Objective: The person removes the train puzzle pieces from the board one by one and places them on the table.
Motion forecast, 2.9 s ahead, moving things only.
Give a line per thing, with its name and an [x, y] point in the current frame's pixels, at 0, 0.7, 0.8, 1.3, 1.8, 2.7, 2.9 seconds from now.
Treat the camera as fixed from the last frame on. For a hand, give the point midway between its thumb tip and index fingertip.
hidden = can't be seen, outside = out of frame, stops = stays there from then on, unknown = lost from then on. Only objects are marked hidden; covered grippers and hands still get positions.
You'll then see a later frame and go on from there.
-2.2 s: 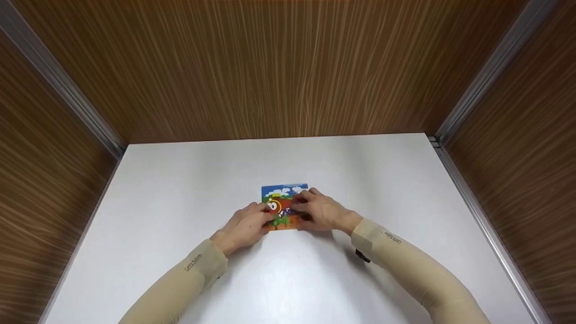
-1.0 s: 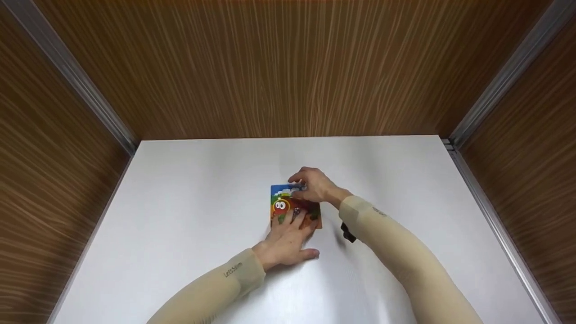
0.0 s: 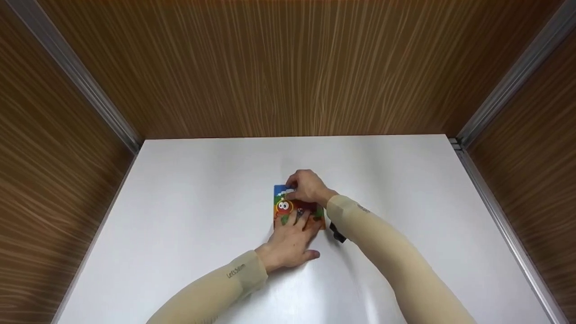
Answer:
corner puzzle piece with sky and greenery: [286, 195] [287, 195] [286, 194] [287, 194] [287, 192] [299, 184] [307, 182]
right hand: [290, 191] [290, 191] [290, 191] [290, 191] [290, 188] [305, 177] [312, 175]

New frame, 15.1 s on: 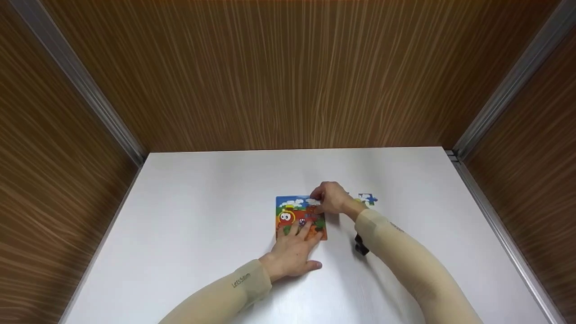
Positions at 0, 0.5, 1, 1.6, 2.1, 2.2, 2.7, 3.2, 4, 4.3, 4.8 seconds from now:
red and white puzzle piece: [312, 206] [313, 206] [312, 205] [313, 205] [316, 202] [318, 201] [332, 201] [353, 198] [385, 197] [390, 200] [390, 200]
right hand: [316, 203] [316, 202] [318, 203] [318, 198] [323, 193] [324, 193] [338, 192] [359, 189] [390, 186] [396, 188] [394, 189]

